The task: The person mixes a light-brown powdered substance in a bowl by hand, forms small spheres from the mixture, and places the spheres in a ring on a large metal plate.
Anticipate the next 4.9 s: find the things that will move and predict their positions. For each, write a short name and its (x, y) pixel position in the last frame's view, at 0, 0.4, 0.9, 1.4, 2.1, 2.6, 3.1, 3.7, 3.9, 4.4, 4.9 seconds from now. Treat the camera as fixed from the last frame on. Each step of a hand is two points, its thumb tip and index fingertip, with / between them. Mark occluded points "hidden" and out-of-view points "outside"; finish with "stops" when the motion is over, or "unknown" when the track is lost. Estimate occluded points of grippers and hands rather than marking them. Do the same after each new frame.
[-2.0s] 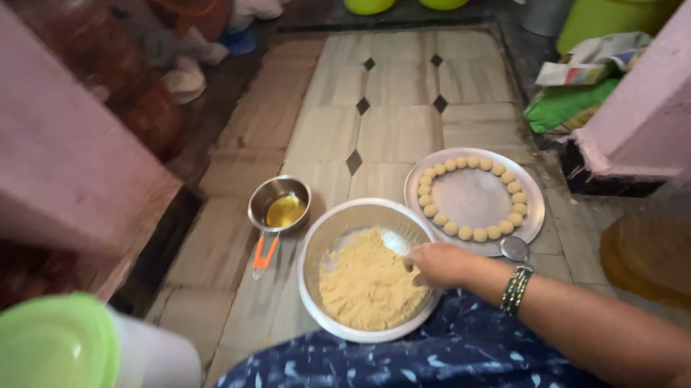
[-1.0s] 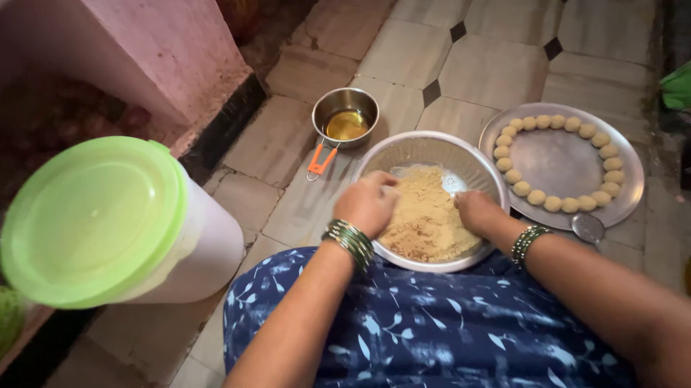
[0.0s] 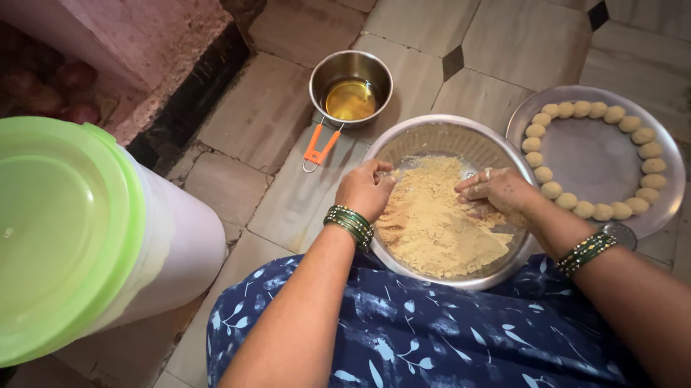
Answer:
left hand: (392, 180)/(387, 168) (396, 181)/(389, 169) (395, 181)/(386, 170) (363, 188)/(357, 175) (361, 186)/(358, 175) (360, 185)/(358, 176) (361, 186)/(357, 176) (368, 189)/(359, 175) (348, 162)/(329, 147) (233, 108)/(205, 89) (194, 90)/(170, 72)
right hand: (467, 192)/(461, 191) (467, 185)/(466, 177) (483, 162)/(465, 180) (437, 195)/(453, 176) (458, 174)/(456, 172) (451, 171)/(445, 179) (457, 164)/(457, 172) (453, 175)/(456, 174) (453, 185)/(450, 176) (436, 185)/(444, 164) (442, 199)/(445, 176)

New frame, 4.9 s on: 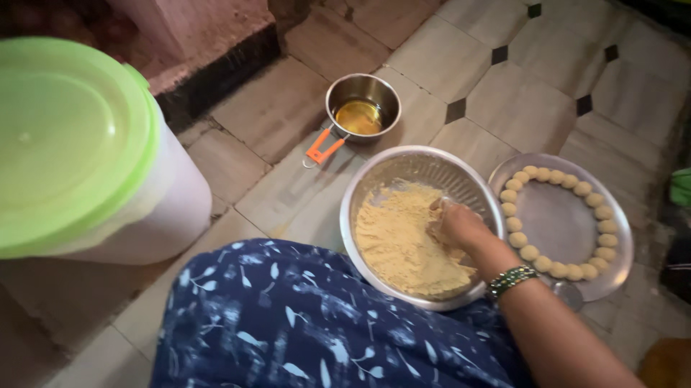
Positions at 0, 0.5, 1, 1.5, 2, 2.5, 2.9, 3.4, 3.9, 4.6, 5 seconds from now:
left hand: (254, 56)/(234, 37) (265, 57)/(242, 44) (301, 48)/(283, 44) (337, 55)/(320, 56) (410, 69)/(398, 74) (358, 179)/(348, 166) (362, 187)/(361, 164) (353, 188)/(352, 162) stops
right hand: (428, 228)/(434, 208) (422, 232)/(428, 216) (432, 232)/(438, 218) (431, 233)/(439, 221) (433, 209)/(421, 210) (404, 210)/(400, 203) (389, 209)/(392, 204) (437, 237)/(438, 238) (444, 250)/(443, 249) (451, 260)/(449, 261) (449, 260)/(451, 261)

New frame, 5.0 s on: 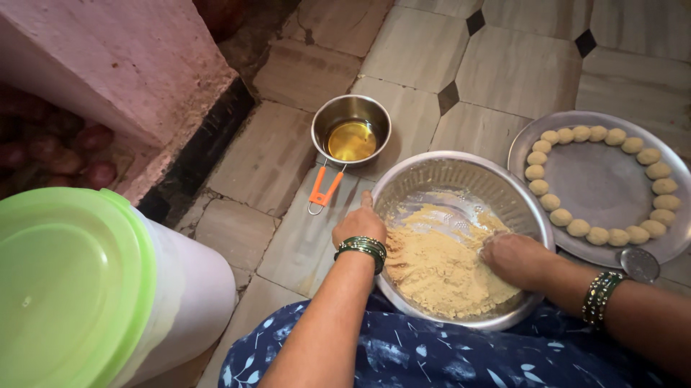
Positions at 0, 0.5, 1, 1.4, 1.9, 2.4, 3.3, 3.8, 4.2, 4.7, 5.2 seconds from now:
small light-brown dough ball: hidden (483, 231) (470, 214) (468, 221) (475, 226) (484, 218) (480, 215) (475, 217) (473, 217) (467, 214) (479, 218)
right hand: (491, 260)/(493, 260) (491, 239)/(483, 239) (467, 203)/(464, 202) (457, 214)/(459, 206) (466, 188)/(466, 204) (476, 193)/(465, 201) (479, 188)/(470, 200) (465, 183)/(465, 206) (461, 180)/(466, 207) (470, 195)/(456, 197) (467, 183)/(469, 205)

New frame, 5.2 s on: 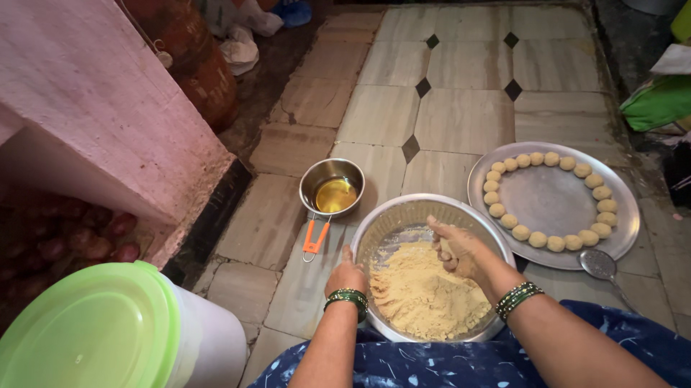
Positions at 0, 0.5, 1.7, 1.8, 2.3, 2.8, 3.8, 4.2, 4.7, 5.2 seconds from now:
small light-brown dough ball: (447, 248) (441, 250) (441, 252) (437, 254) (436, 248) (435, 250) (436, 245) (436, 233) (438, 240) (434, 230)
right hand: (430, 220)/(437, 239) (426, 220)/(432, 243) (425, 221)/(434, 239) (420, 234)/(425, 246) (421, 225)/(423, 237) (420, 224)/(424, 241) (423, 213)/(432, 235) (433, 211)/(424, 227) (428, 206)/(437, 233) (433, 208)/(421, 224)

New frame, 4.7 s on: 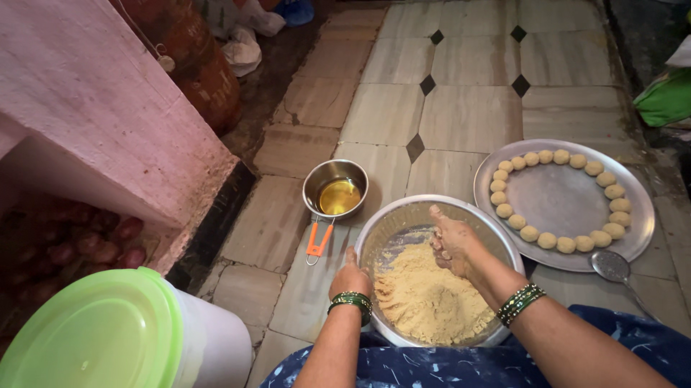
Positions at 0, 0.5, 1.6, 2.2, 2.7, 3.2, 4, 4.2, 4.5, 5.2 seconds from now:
small light-brown dough ball: (444, 242) (439, 233) (437, 242) (424, 254) (429, 250) (435, 248) (440, 243) (442, 242) (435, 251) (440, 243)
right hand: (433, 208)/(443, 236) (438, 211)/(426, 227) (429, 211)/(428, 233) (412, 261)/(414, 247) (418, 241)/(416, 247) (423, 214)/(431, 241) (433, 213)/(431, 235) (432, 207)/(442, 236) (419, 223)/(426, 244) (422, 217)/(433, 239)

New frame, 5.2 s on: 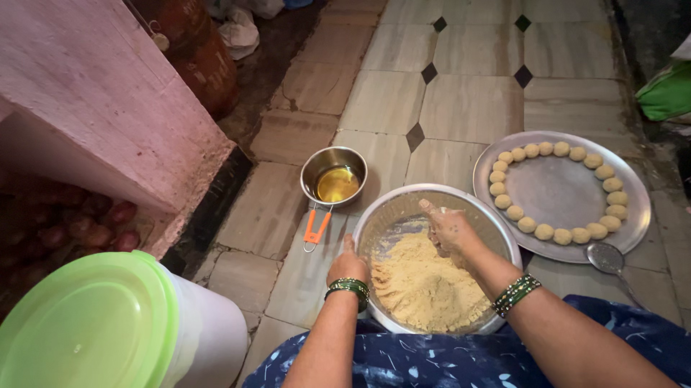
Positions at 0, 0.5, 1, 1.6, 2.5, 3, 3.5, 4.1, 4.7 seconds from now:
small light-brown dough ball: (439, 231) (443, 220) (443, 231) (440, 226) (429, 233) (424, 239) (434, 233) (440, 223) (436, 236)
right hand: (422, 205)/(432, 227) (441, 197)/(431, 217) (428, 202)/(436, 220) (439, 194)/(433, 218) (425, 198)/(423, 230) (418, 213)/(409, 234) (425, 196)/(433, 226) (436, 199)/(427, 218) (421, 206)/(429, 229)

